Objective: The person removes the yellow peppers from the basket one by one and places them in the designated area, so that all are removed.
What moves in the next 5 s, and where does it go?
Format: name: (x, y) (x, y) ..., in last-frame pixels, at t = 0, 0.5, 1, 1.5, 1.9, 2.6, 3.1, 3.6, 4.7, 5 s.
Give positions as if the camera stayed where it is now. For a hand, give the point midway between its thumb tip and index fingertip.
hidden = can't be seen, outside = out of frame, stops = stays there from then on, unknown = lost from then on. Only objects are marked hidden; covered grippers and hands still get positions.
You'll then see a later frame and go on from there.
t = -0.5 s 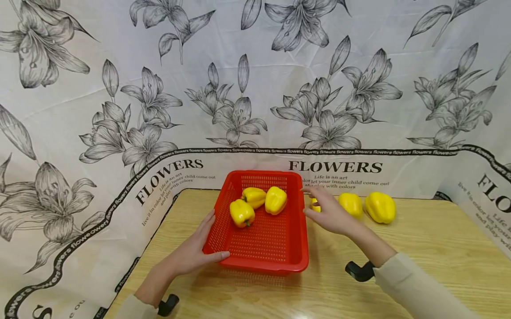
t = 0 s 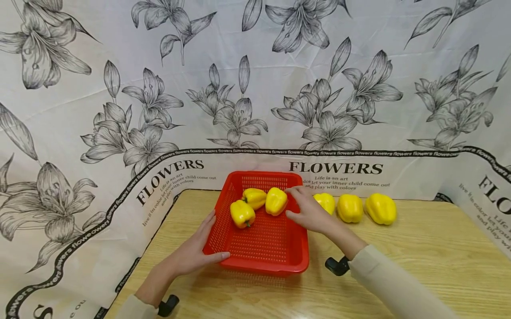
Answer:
yellow bell pepper: (276, 201) (276, 201) (275, 202) (272, 209) (272, 215) (271, 211) (270, 204) (274, 196) (301, 206) (312, 212)
right hand: (293, 201) (282, 201) (279, 202) (275, 207) (272, 212) (274, 202) (276, 198) (283, 191) (311, 198) (320, 204)

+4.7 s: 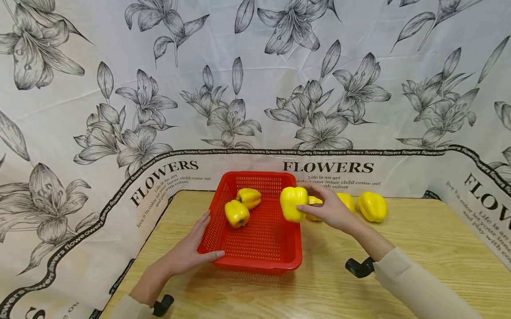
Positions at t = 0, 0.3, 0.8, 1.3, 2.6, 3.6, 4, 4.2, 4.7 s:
yellow bell pepper: (294, 204) (304, 209) (316, 228) (319, 239) stops
right hand: (304, 196) (313, 202) (325, 220) (327, 230) (334, 229) (312, 211) (285, 207) (272, 203) (248, 204)

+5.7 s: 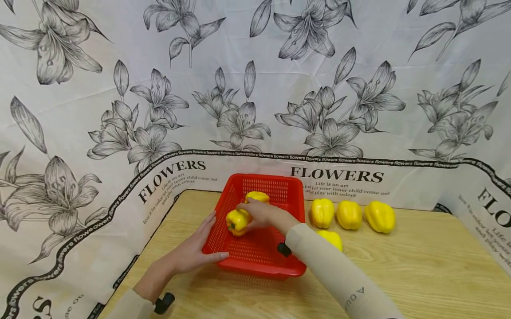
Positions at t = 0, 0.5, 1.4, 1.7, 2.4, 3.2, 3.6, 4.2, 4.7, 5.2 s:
yellow bell pepper: (238, 222) (239, 226) (244, 215) (250, 209) (281, 207) (305, 213) (323, 215) (352, 221) (360, 238) (361, 250)
right hand: (248, 218) (244, 223) (249, 210) (258, 203) (290, 200) (313, 199) (331, 201) (358, 211) (367, 226) (371, 238)

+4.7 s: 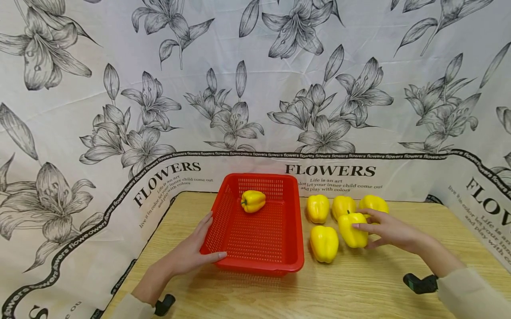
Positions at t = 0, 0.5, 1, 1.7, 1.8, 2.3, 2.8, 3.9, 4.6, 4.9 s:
yellow bell pepper: (354, 230) (355, 242) stops
right hand: (362, 219) (365, 231) (368, 232) (370, 225) (370, 221) (343, 203) (307, 198) (262, 188) (258, 193) (257, 194)

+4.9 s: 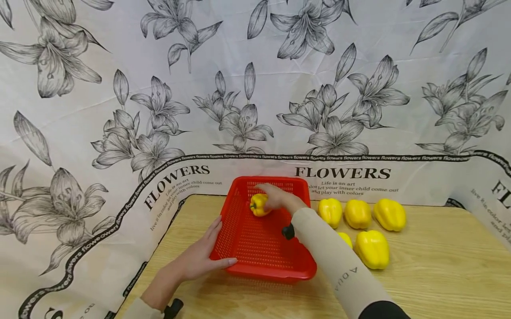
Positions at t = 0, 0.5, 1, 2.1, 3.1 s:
yellow bell pepper: (260, 205) (260, 205) (269, 213) (269, 202) (321, 210)
right hand: (267, 197) (267, 203) (270, 210) (277, 194) (327, 200)

